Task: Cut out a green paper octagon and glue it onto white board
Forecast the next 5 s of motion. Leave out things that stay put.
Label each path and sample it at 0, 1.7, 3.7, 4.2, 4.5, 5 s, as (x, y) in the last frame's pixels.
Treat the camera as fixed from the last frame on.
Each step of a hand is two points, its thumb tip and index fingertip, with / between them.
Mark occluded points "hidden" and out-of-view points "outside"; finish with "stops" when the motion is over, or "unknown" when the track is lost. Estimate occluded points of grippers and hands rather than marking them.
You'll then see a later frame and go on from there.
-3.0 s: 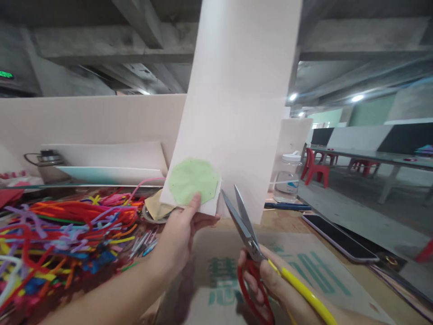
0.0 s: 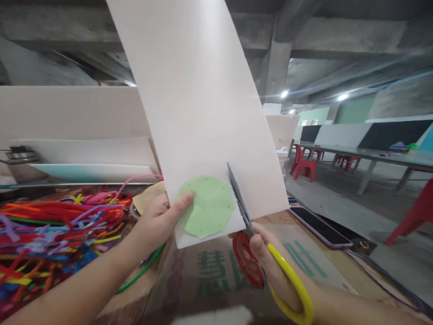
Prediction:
red and yellow scissors: (252, 235) (241, 247) (241, 246) (239, 243) (236, 241) (242, 229)
large white foam board: (203, 108) (236, 166) (228, 169) (225, 172) (235, 168) (252, 144)
green paper octagon: (206, 207) (166, 185) (173, 185) (175, 185) (180, 187) (185, 189)
left hand: (194, 194)/(201, 193) (162, 168)/(162, 167) (166, 169)/(166, 169) (171, 171)/(171, 172) (174, 172)/(176, 171) (178, 174)/(182, 166)
right hand: (250, 234)/(233, 246) (254, 251)/(227, 264) (253, 239)/(227, 266) (249, 232)/(227, 263) (247, 232)/(231, 265) (259, 228)/(226, 232)

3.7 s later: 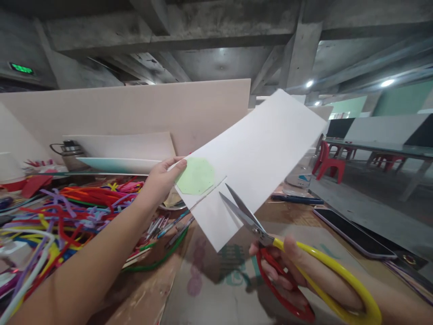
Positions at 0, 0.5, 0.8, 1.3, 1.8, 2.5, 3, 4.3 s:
red and yellow scissors: (267, 240) (263, 237) (261, 235) (266, 223) (268, 230) (271, 230) (273, 225) (278, 224)
large white foam board: (250, 162) (248, 166) (259, 161) (281, 136) (299, 128) (299, 146) (332, 159) (350, 190)
green paper octagon: (196, 176) (198, 177) (202, 179) (208, 180) (205, 182) (212, 178) (220, 187) (228, 203)
left hand: (190, 160)/(189, 161) (195, 162)/(194, 164) (198, 164)/(198, 164) (203, 165)/(205, 158) (197, 165)/(199, 156) (205, 165)/(207, 165) (222, 187)/(220, 184) (230, 201)/(230, 196)
right hand: (282, 234)/(251, 258) (276, 227)/(250, 254) (276, 226)/(255, 257) (286, 223)/(248, 225) (281, 229)/(257, 246) (267, 229)/(264, 245) (278, 226)/(261, 239) (289, 223)/(265, 237)

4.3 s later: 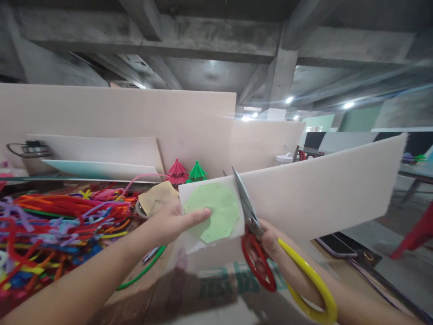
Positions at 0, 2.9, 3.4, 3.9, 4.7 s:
red and yellow scissors: (257, 231) (229, 263) (229, 263) (231, 261) (235, 258)
large white foam board: (315, 199) (232, 155) (144, 124) (132, 141) (114, 166)
green paper octagon: (212, 211) (175, 229) (175, 229) (175, 229) (187, 227)
small white foam board square: (211, 213) (174, 231) (174, 231) (174, 231) (186, 228)
left hand: (213, 210)/(214, 205) (110, 159)/(111, 156) (127, 159)/(130, 148) (140, 167)/(146, 160) (183, 214)/(181, 206)

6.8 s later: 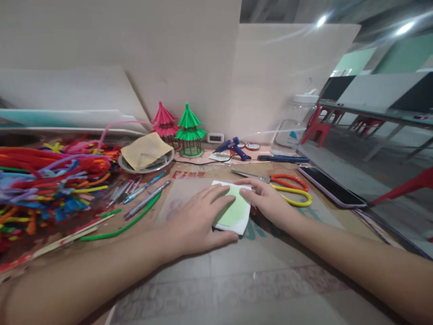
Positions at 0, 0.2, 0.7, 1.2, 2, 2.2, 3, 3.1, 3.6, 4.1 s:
green paper octagon: (230, 209) (234, 211) (235, 216) (235, 215) (232, 218) (231, 217) (234, 205) (234, 204) (227, 201) (235, 207)
small white foam board square: (230, 209) (234, 213) (235, 217) (235, 216) (231, 216) (230, 215) (233, 218) (233, 217) (229, 212) (233, 214)
left hand: (238, 244)/(236, 202) (240, 245)/(236, 205) (238, 234)/(237, 210) (239, 237)/(233, 211) (224, 239)/(230, 217) (224, 239)/(230, 217) (225, 215)/(222, 216) (225, 212)/(221, 214) (221, 212)/(220, 210) (225, 223)/(235, 210)
right hand: (239, 191)/(233, 186) (241, 190)/(236, 190) (239, 196)/(233, 192) (239, 196)/(233, 192) (232, 249)/(236, 225) (231, 239)/(233, 224) (232, 221)/(232, 212) (233, 217)/(235, 208) (237, 203)/(237, 209) (248, 158)/(249, 153)

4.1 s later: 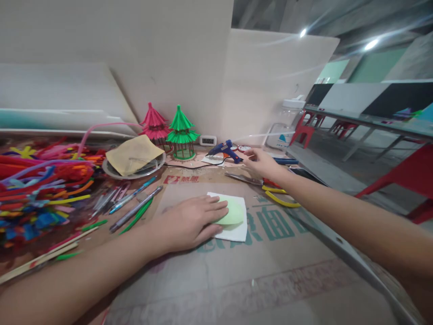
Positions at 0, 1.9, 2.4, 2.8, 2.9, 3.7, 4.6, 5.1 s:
green paper octagon: (230, 212) (200, 213) (200, 207) stops
small white foam board square: (228, 219) (196, 227) (198, 220) stops
blue hot glue gun: (226, 151) (246, 215) (241, 212) (238, 210) (238, 211) (237, 212) (240, 214) (244, 208)
left hand: (221, 230)/(230, 215) (193, 212)/(191, 220) stops
right hand: (242, 161)/(242, 156) (228, 233)/(241, 228) unknown

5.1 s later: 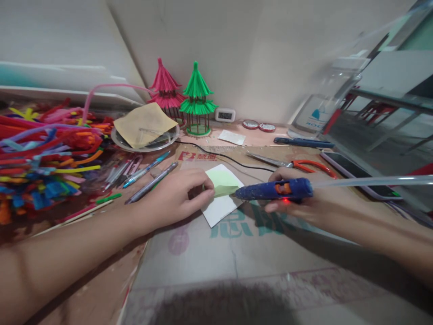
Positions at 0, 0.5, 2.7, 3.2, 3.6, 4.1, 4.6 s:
blue hot glue gun: (276, 191) (275, 194) (271, 187) (268, 190) (270, 185) (269, 185) (265, 201)
left hand: (212, 192)/(210, 197) (210, 191)/(208, 196) (206, 193)/(203, 198) (204, 196)/(196, 204) (217, 197)/(206, 196) (206, 190)/(200, 197) (211, 194)/(204, 202)
right hand: (263, 204)/(272, 195) (261, 208)/(269, 205) (261, 200)/(263, 197) (256, 204)/(261, 196) (258, 196)/(263, 190) (258, 196)/(259, 191) (252, 215)/(252, 203)

